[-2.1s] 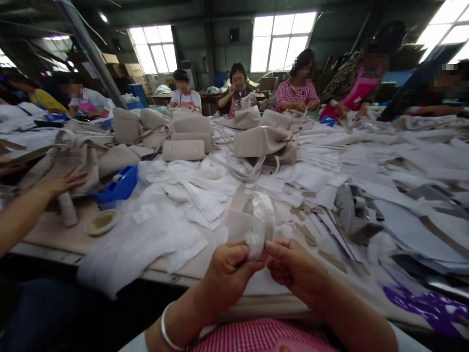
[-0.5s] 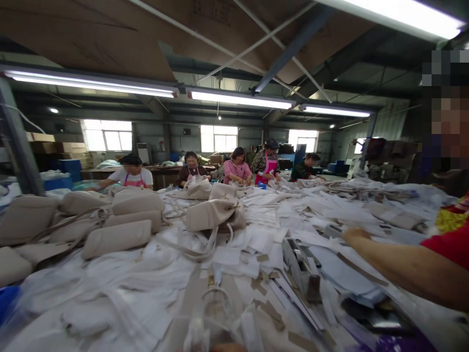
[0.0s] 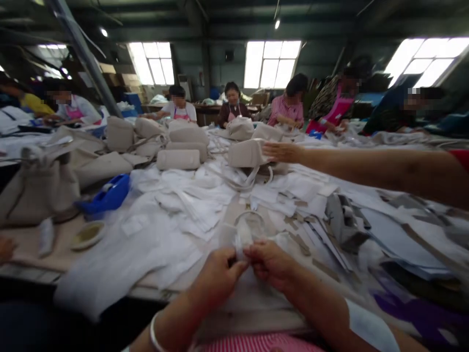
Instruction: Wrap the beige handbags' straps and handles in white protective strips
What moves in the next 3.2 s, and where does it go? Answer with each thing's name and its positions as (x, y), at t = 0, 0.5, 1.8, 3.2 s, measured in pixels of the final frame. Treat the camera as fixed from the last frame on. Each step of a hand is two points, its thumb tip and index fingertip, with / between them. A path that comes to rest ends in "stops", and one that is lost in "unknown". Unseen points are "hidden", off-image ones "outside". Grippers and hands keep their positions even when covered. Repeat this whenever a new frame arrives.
beige handbag with coiled straps: (251, 279) (249, 279) (248, 274) (250, 267)
white foam wrapping strip: (243, 235) (238, 238) (241, 258) (246, 264)
left hand: (247, 264)/(242, 274) (245, 247)/(241, 256) (243, 243)/(239, 243) (235, 270)/(234, 269)
right hand: (244, 252)/(249, 256) (243, 258)/(250, 269) (235, 257)/(242, 266) (237, 259)/(238, 263)

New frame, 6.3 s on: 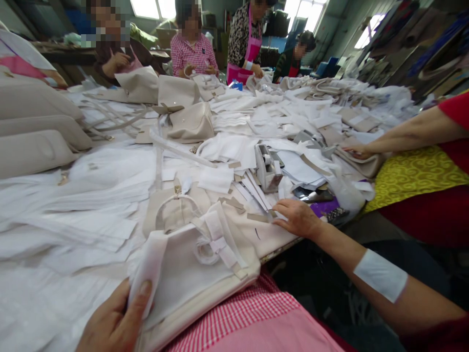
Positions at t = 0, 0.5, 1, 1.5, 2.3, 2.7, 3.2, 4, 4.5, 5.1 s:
beige handbag with coiled straps: (192, 264) (192, 267) (191, 267) (184, 277) (176, 287) (163, 293) (158, 296) (160, 300) (167, 290) (164, 292)
white foam wrapping strip: (149, 267) (147, 271) (146, 273) (141, 277) (124, 284) (134, 280) (134, 284) (133, 283) (126, 299) (124, 313)
flat beige strip: (258, 218) (258, 218) (258, 218) (223, 201) (164, 276) (167, 298) (173, 334) (191, 288) (163, 286) (135, 290)
left hand: (151, 283)/(151, 286) (149, 286)/(148, 292) (146, 289)/(143, 305) (141, 290)/(143, 307) (121, 303)/(136, 317) (128, 306)/(130, 323) (125, 309)/(129, 329) (120, 310)/(139, 311) (139, 310)/(136, 324) (141, 306)/(150, 302)
right hand: (273, 218)/(271, 212) (283, 198)/(285, 206) (249, 216)/(248, 215) (229, 202)/(231, 204) (160, 278)/(164, 289) (146, 293)/(146, 299) (103, 326)/(108, 319) (160, 282)/(141, 285) (126, 319)/(123, 329) (111, 317)/(122, 328)

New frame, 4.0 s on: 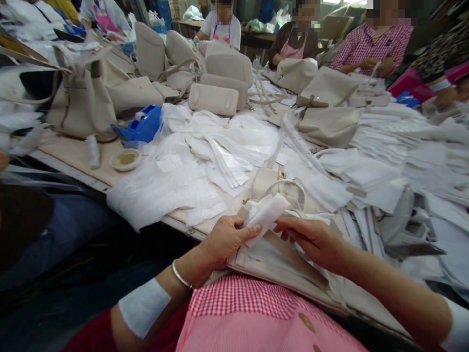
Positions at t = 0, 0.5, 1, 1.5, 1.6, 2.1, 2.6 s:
white foam wrapping strip: (267, 217) (254, 221) (249, 228) (250, 222) (257, 227) (272, 232) (260, 231)
flat beige strip: (292, 256) (273, 238) (252, 222) (259, 229) (276, 210) hidden hidden
left hand: (262, 227)/(255, 235) (261, 236)/(253, 242) (266, 235)/(263, 237) (264, 235)/(259, 240) (264, 236)/(257, 241) (264, 239)/(261, 240) (262, 241)/(260, 240)
right hand: (287, 234)/(270, 223) (261, 235)/(256, 238) (255, 226)/(255, 237) (256, 227)/(259, 234) (257, 211)/(261, 224) (329, 231)/(318, 222) (256, 227)/(265, 237)

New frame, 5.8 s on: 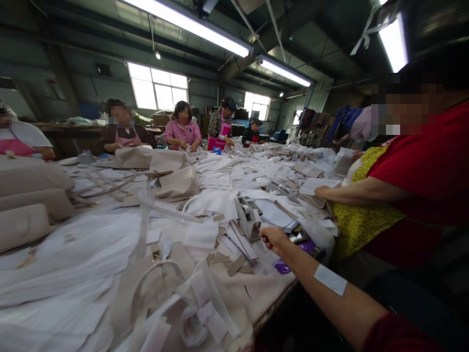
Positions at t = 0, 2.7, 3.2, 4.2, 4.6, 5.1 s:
right hand: (258, 227)/(258, 228) (153, 344)/(153, 351) outside unknown

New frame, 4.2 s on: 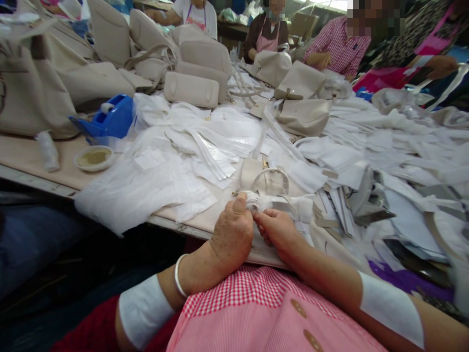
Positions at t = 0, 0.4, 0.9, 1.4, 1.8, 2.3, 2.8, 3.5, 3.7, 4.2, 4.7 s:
beige handbag with coiled straps: (270, 217) (271, 219) (268, 223) (270, 225) (278, 230) (280, 230) (273, 234) (274, 188) (327, 223) (296, 206) (297, 215)
white foam wrapping strip: (254, 203) (257, 208) (263, 208) (259, 209) (248, 207) (250, 206) (246, 210) (322, 181) hidden hidden hidden
left hand: (246, 220)/(248, 214) (248, 220)/(250, 212) (254, 219)/(254, 221) (262, 229)/(253, 223) (258, 211)/(255, 215) (261, 199)/(254, 214) (252, 213)/(247, 214) (312, 159)/(291, 160) (368, 195)/(335, 195) (260, 183)/(251, 184) (267, 194)/(254, 192)

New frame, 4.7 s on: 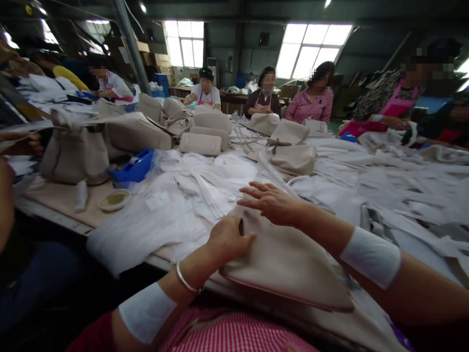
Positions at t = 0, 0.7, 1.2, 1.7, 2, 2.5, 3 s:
beige handbag with coiled straps: (282, 256) (276, 257) (282, 254) (276, 259) (274, 260) (276, 266) (281, 270)
left hand: (254, 233)/(243, 232) (242, 252)/(241, 252) (241, 248)/(246, 245) (242, 241)/(240, 240) (248, 243)/(237, 245) (241, 245)/(237, 248) (251, 208)/(250, 223)
right hand: (263, 212)/(241, 204) (258, 207)/(261, 205) (257, 209)/(254, 201) (263, 202)/(253, 194) (263, 212)/(254, 201) (246, 205)/(250, 205) (247, 201)/(247, 193)

